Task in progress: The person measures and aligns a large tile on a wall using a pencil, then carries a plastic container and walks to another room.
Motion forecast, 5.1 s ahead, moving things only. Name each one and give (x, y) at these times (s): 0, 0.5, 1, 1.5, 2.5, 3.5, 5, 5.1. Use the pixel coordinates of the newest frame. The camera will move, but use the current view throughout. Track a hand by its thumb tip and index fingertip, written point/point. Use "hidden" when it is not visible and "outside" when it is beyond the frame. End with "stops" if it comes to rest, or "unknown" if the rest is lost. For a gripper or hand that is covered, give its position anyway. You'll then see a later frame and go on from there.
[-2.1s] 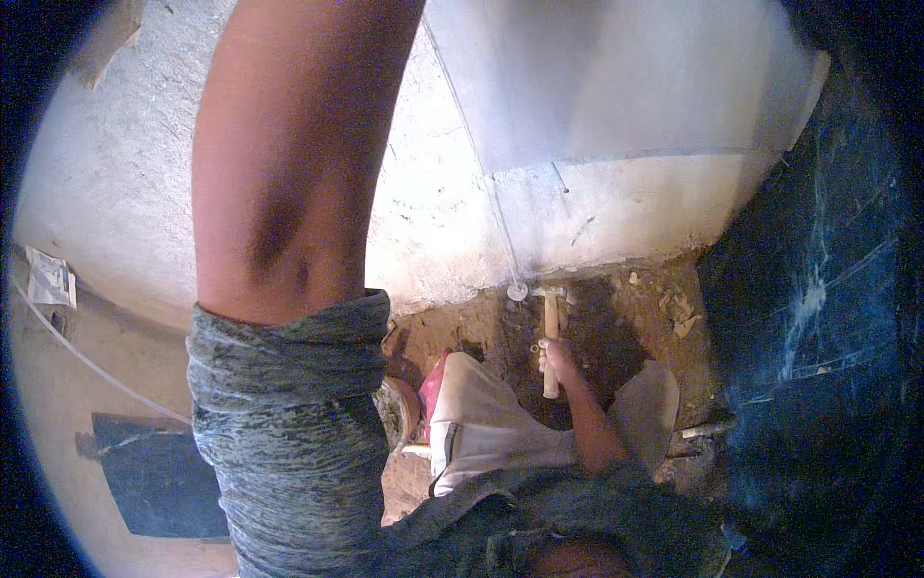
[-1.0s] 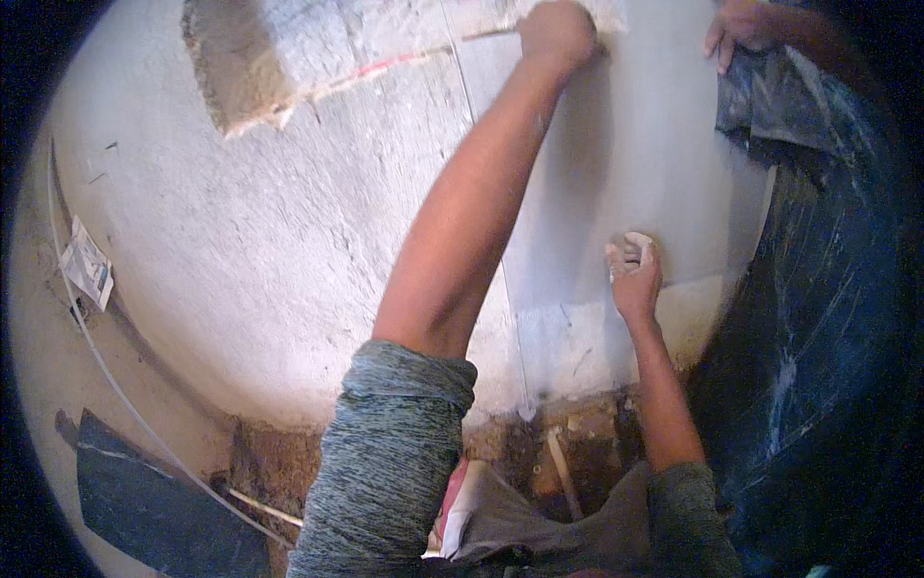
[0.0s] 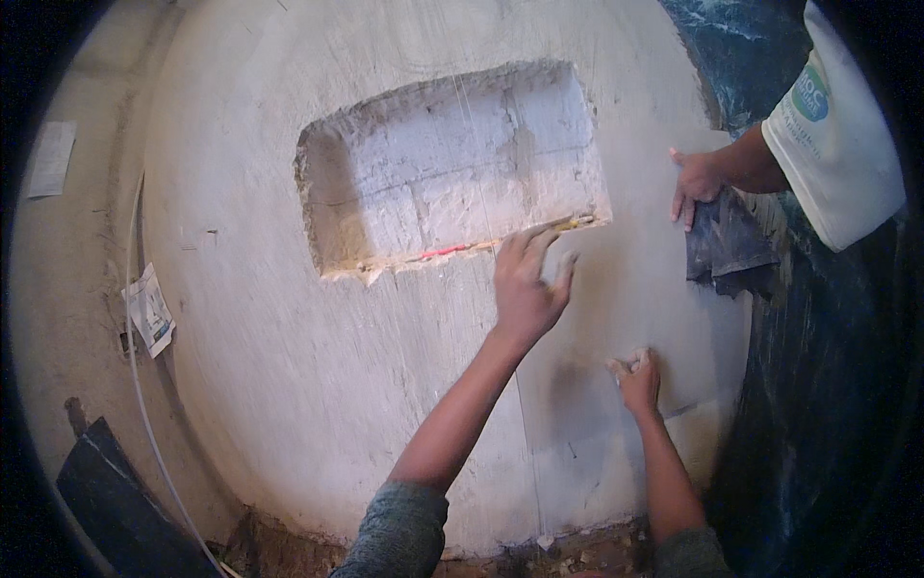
large grey L-shaped tile: (635, 303) (637, 300) (627, 300) (623, 307) (624, 342) (641, 318) (638, 255) (635, 243)
left hand: (569, 257)/(555, 232) (497, 325)/(484, 318) (501, 387)/(497, 387) (527, 426)/(523, 423) (518, 449)/(516, 451) (505, 475)/(500, 477) (557, 245)/(543, 246) (567, 238)/(550, 232)
right hand: (615, 365)/(634, 362) (613, 365)/(631, 364) (614, 364)/(632, 364) (615, 364)/(634, 364) (614, 362)/(636, 363) (647, 364)/(657, 364) (668, 156)/(682, 155) (662, 148)/(676, 148)

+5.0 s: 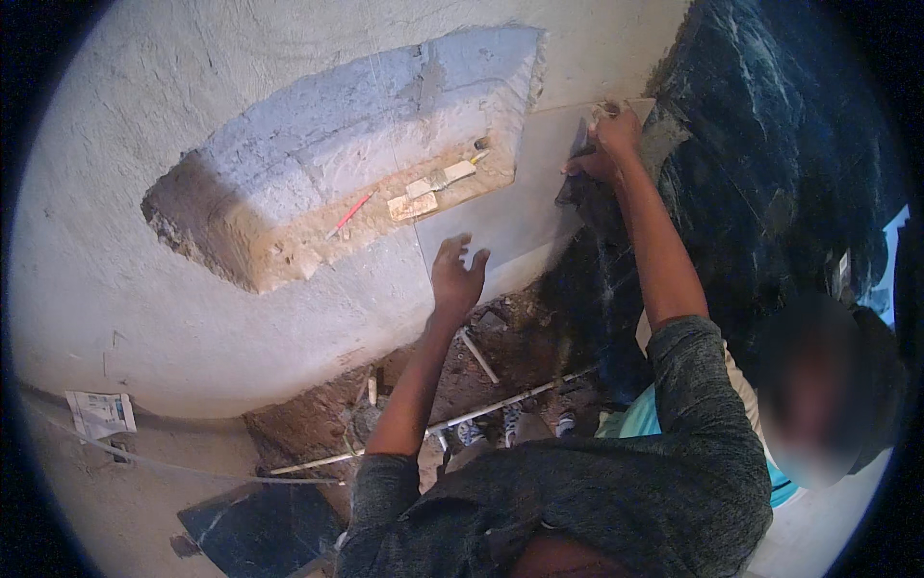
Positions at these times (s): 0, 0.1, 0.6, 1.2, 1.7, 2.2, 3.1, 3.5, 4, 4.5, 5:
left hand: (485, 254)/(469, 238) (490, 237)/(472, 218) (478, 218)/(466, 203) (463, 214)/(464, 209) (462, 211)/(463, 206) (463, 211)/(463, 206) (469, 212)/(468, 206) (461, 213)/(462, 206) (460, 206)/(462, 203) (464, 200)/(463, 194) (459, 202)/(457, 195)
right hand: (594, 109)/(608, 105) (593, 109)/(606, 103) (592, 112)/(602, 105) (589, 110)/(600, 102) (588, 129)/(595, 119) (545, 193)/(546, 188) (536, 286)/(539, 274) (536, 327)/(540, 318) (539, 363)/(543, 355) (525, 404)/(531, 400) (514, 431)/(521, 430)

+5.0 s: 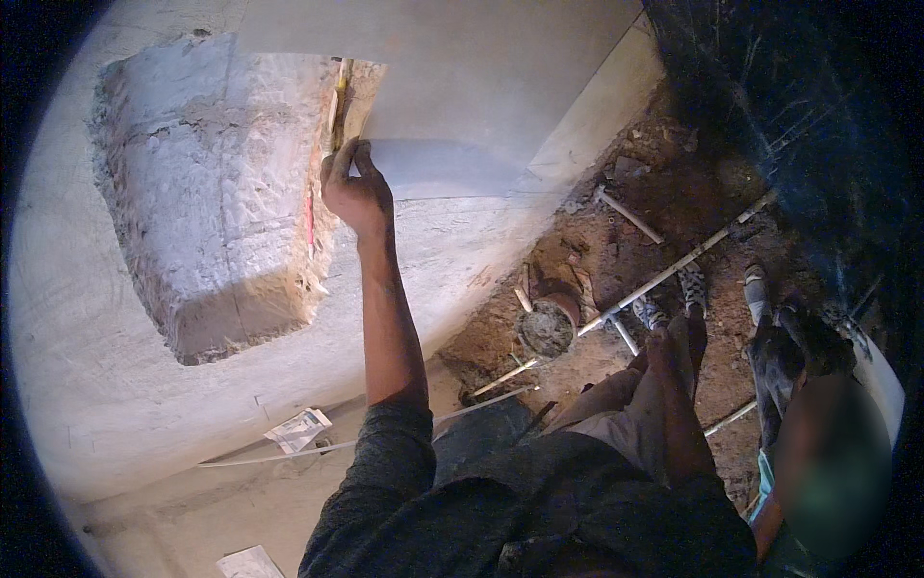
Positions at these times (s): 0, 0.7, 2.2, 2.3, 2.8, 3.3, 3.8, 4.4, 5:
large grey L-shaped tile: (455, 72) (454, 73) (441, 35) (435, 46) (414, 45) (429, 49) (439, 44) (444, 49) (445, 50)
left hand: (363, 147)/(355, 142) (363, 147)/(355, 143) (389, 144)/(386, 133) (391, 145)/(386, 134) (390, 142)/(386, 134) (387, 148)/(383, 139) (382, 143)/(380, 138) (553, 166)/(530, 150) (605, 335)/(600, 332)
right hand: (665, 331)/(675, 326) (672, 333)/(681, 328) (434, 112)/(409, 82) (427, 109)/(406, 84) outside outside outside stops

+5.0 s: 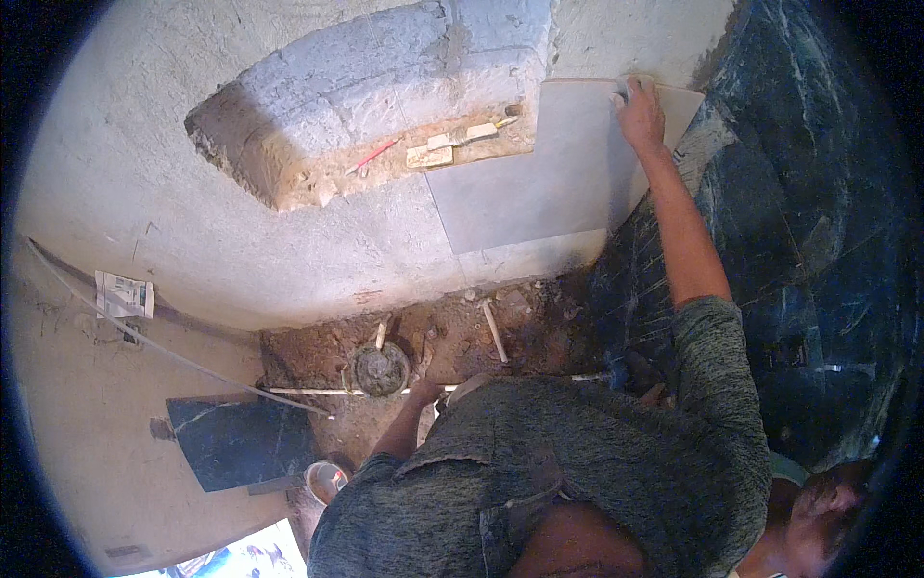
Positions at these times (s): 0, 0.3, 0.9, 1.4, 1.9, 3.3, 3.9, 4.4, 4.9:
left hand: (444, 394)/(439, 391) (441, 385)/(436, 384) (501, 232)/(483, 204) (515, 208)/(498, 170) (506, 202)/(493, 167) (497, 204)/(478, 169) (484, 228)/(470, 201) (418, 215)/(409, 198) (424, 202)/(419, 177)

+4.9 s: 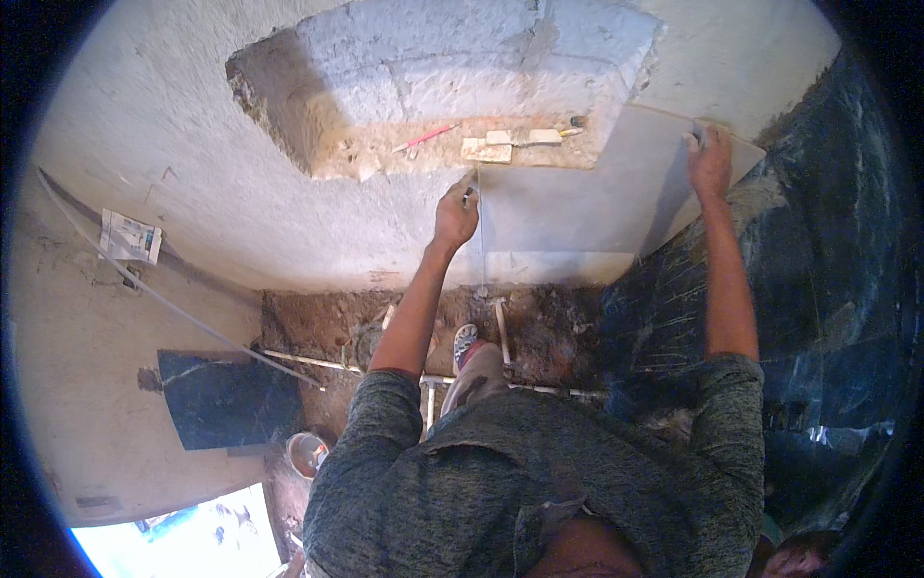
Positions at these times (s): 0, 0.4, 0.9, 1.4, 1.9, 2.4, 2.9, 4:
left hand: (474, 197)/(475, 170) (444, 203)/(460, 176) (389, 209)/(404, 185) (426, 241)/(413, 222) (530, 225)/(523, 200) (540, 191)/(537, 166) (532, 180)/(538, 174) (566, 170)/(572, 158)

